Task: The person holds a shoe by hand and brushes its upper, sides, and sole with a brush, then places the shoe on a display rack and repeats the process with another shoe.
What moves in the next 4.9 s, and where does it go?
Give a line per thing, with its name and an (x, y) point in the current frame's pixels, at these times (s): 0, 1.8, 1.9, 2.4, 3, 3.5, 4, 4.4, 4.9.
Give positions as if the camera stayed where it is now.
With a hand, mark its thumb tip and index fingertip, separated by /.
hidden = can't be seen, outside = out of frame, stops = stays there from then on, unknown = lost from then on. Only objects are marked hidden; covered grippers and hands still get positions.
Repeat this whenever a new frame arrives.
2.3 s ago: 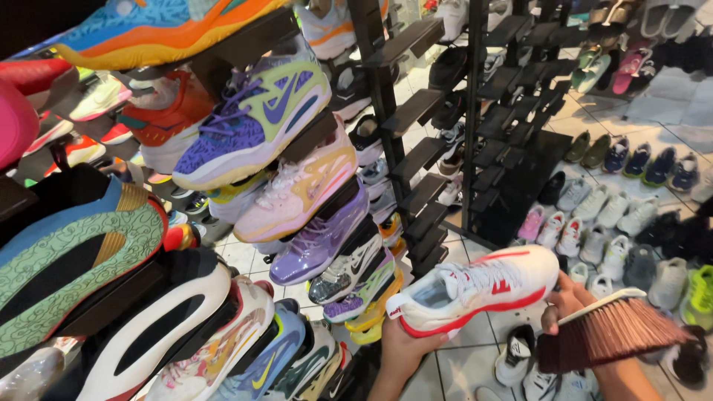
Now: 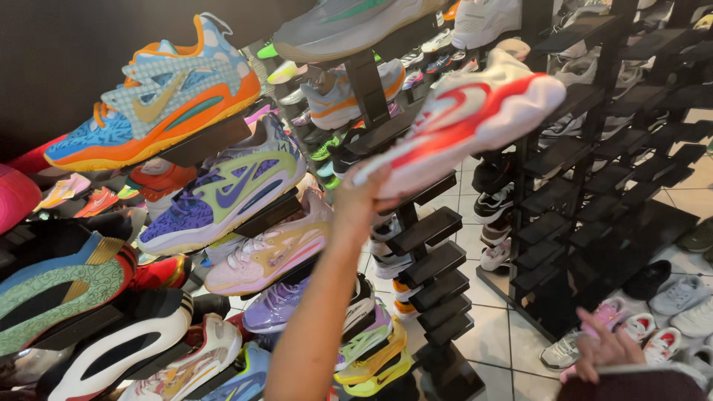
white and red sneaker: (466, 123) (375, 137) (375, 137) hidden hidden hidden hidden hidden hidden
hand brush with maroon bristles: (624, 385) hidden hidden outside outside outside outside outside outside
left hand: (387, 174)/(383, 169) (396, 266)/(399, 252) (422, 309)/(422, 292) outside outside outside outside outside outside

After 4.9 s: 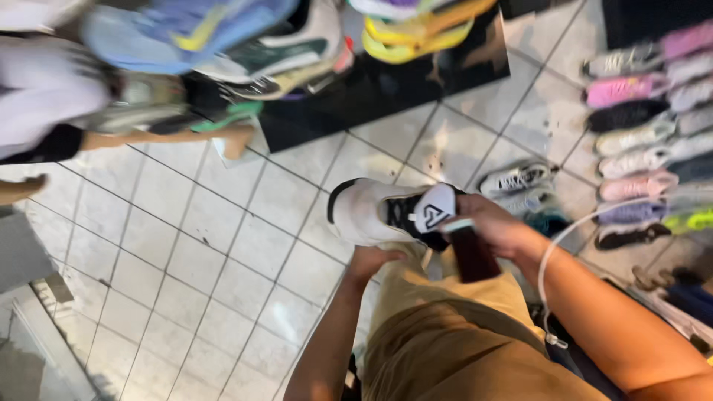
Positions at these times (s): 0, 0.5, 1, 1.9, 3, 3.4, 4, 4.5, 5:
hand brush with maroon bristles: (471, 250) (485, 246) (486, 206) (385, 205) (451, 203) (401, 212) (433, 213) (373, 222) (365, 217)
white and black sneaker with gold swoosh: (390, 214) (394, 195) (373, 186) (334, 167) (354, 179) (395, 220) (325, 203) (351, 226) (354, 212)
left hand: (411, 263)/(402, 232) (393, 253)/(367, 199) (350, 218)/(324, 206) (340, 209)/(295, 194) (341, 261)/(285, 180) (355, 269)/(325, 180) (253, 214)/(287, 183) (280, 188)/(329, 175) (298, 203)/(333, 193)
right hand: (434, 231)/(434, 224) (459, 194)/(444, 217) (491, 226)/(503, 185) (410, 235)/(410, 202) (478, 225)/(472, 196) (429, 252)/(434, 203) (457, 237)/(450, 203) (406, 231)/(399, 197) (384, 240)/(373, 208)

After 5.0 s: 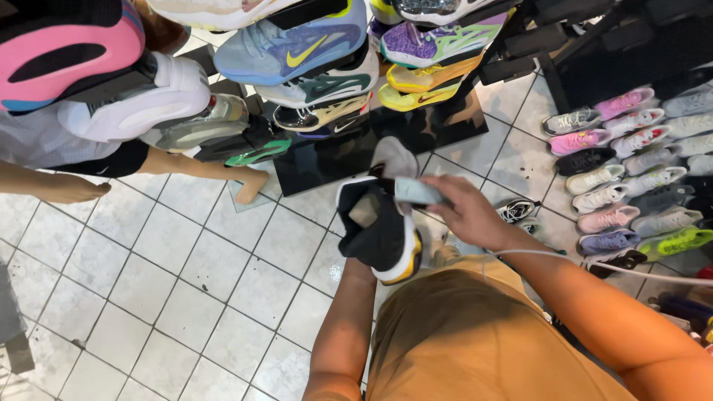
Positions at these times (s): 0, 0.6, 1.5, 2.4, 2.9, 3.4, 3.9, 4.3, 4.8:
hand brush with maroon bristles: (412, 194) (464, 120) (459, 204) (428, 204) (447, 203) (450, 198) (430, 211) (425, 219) (419, 218)
white and black sneaker with gold swoosh: (381, 217) (375, 230) (379, 197) (350, 172) (381, 189) (367, 191) (350, 187) (351, 176) (341, 166)
left hand: (346, 195)/(373, 189) (382, 213)/(414, 220) (336, 204)/(367, 185) (375, 196)/(307, 196) (341, 190)/(362, 194) (394, 205)/(331, 205) (375, 201)/(310, 199) (392, 201)/(313, 192) (381, 187)/(306, 186)
right hand: (428, 212)/(419, 185) (475, 152)/(483, 117) (479, 217)/(469, 188) (438, 230)/(447, 201) (455, 222)/(461, 203) (464, 218)/(469, 194) (449, 231)/(451, 202) (444, 235)/(447, 207) (442, 246)/(442, 216)

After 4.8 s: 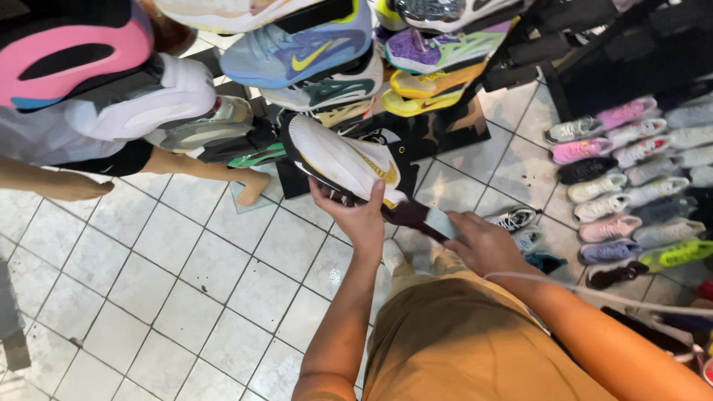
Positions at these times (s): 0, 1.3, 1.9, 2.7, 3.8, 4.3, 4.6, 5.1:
hand brush with maroon bristles: (423, 219) (495, 178) (465, 211) (523, 197) (453, 215) (429, 251) (478, 180) (433, 235)
white and black sneaker with gold swoosh: (348, 165) (403, 211) (406, 220) (440, 213) (427, 211) (435, 198) (430, 225) (417, 201)
left hand: (388, 187)/(312, 184) (409, 234)/(398, 194) (425, 245)/(424, 196) (425, 261)/(397, 195) (422, 239)/(401, 201) (423, 236)/(423, 209) (424, 255)/(402, 213) (408, 234)/(382, 210)
right hand: (446, 248)/(447, 218) (492, 171)/(505, 162) (475, 206)/(465, 195) (537, 190)/(516, 177) (482, 213)/(464, 194) (455, 261)/(422, 257) (505, 189)/(487, 171) (436, 255)/(408, 249)

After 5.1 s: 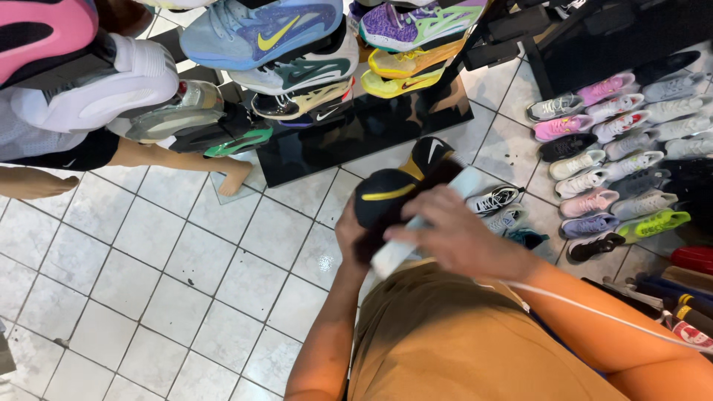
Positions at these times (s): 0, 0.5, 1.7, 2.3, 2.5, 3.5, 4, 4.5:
hand brush with maroon bristles: (414, 221) (432, 178) (458, 150) (396, 220) (438, 161) (445, 178) (436, 175) (401, 203)
white and black sneaker with gold swoosh: (399, 187) (389, 184) (419, 215) (392, 196) (395, 200) (401, 202) (393, 199) (399, 197)
left hand: (391, 220)/(365, 197) (390, 223)/(359, 206) (408, 245)/(407, 211) (395, 224)/(385, 200) (397, 238)/(364, 203) (412, 241)/(371, 199) (400, 222)/(374, 208) (393, 204)/(385, 205)
right hand: (418, 240)/(390, 236) (453, 191)/(446, 168) (479, 158)/(465, 140) (405, 241)/(372, 238) (465, 168)/(450, 149) (462, 182)/(448, 162) (460, 185)/(445, 165) (405, 213)/(391, 197)

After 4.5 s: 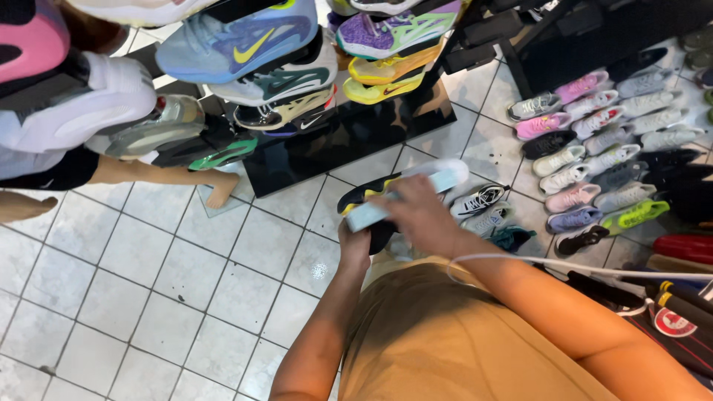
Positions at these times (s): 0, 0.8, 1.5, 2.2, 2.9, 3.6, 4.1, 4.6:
hand brush with maroon bristles: (384, 206) (371, 195) (451, 176) (411, 202) (474, 176) (562, 138) (682, 68) (578, 153)
white and black sneaker with gold swoosh: (384, 200) (378, 213) (379, 182) (355, 156) (444, 177) (508, 153) (502, 142) (471, 127)
left hand: (379, 207)/(372, 210) (390, 217)/(359, 215) (332, 214)/(368, 221) (342, 200)/(370, 195) (381, 208)/(362, 178) (469, 160)/(491, 159) (519, 151)/(534, 169) (480, 138)/(512, 144)
right hand: (389, 216)/(375, 201) (388, 203)/(377, 181) (465, 172)/(470, 159) (416, 197)/(417, 174) (468, 167)/(449, 158) (568, 126)/(566, 99) (674, 102)/outside (606, 176)/(601, 146)

